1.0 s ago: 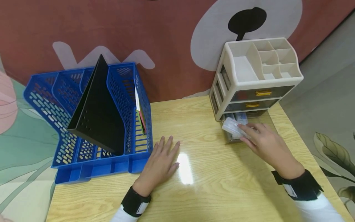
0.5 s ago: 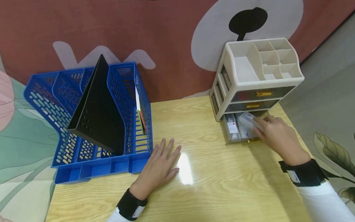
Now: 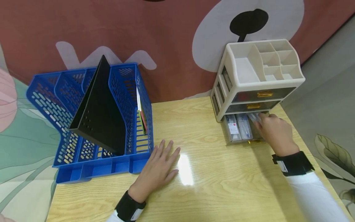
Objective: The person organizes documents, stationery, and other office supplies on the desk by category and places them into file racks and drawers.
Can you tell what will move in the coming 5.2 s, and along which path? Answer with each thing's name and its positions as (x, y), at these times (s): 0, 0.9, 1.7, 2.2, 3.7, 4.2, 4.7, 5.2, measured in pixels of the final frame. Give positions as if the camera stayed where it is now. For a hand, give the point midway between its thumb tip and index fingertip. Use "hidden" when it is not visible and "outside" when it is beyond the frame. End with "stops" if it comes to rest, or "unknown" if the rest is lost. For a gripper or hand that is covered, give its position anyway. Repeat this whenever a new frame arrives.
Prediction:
translucent gray drawer with gold handle: (248, 132) (248, 132) (248, 132) (248, 132) (251, 129) (249, 122) (245, 117) (244, 116)
right hand: (260, 120) (255, 122) (262, 126) (268, 133) (259, 136) (255, 127) (252, 120) (250, 115)

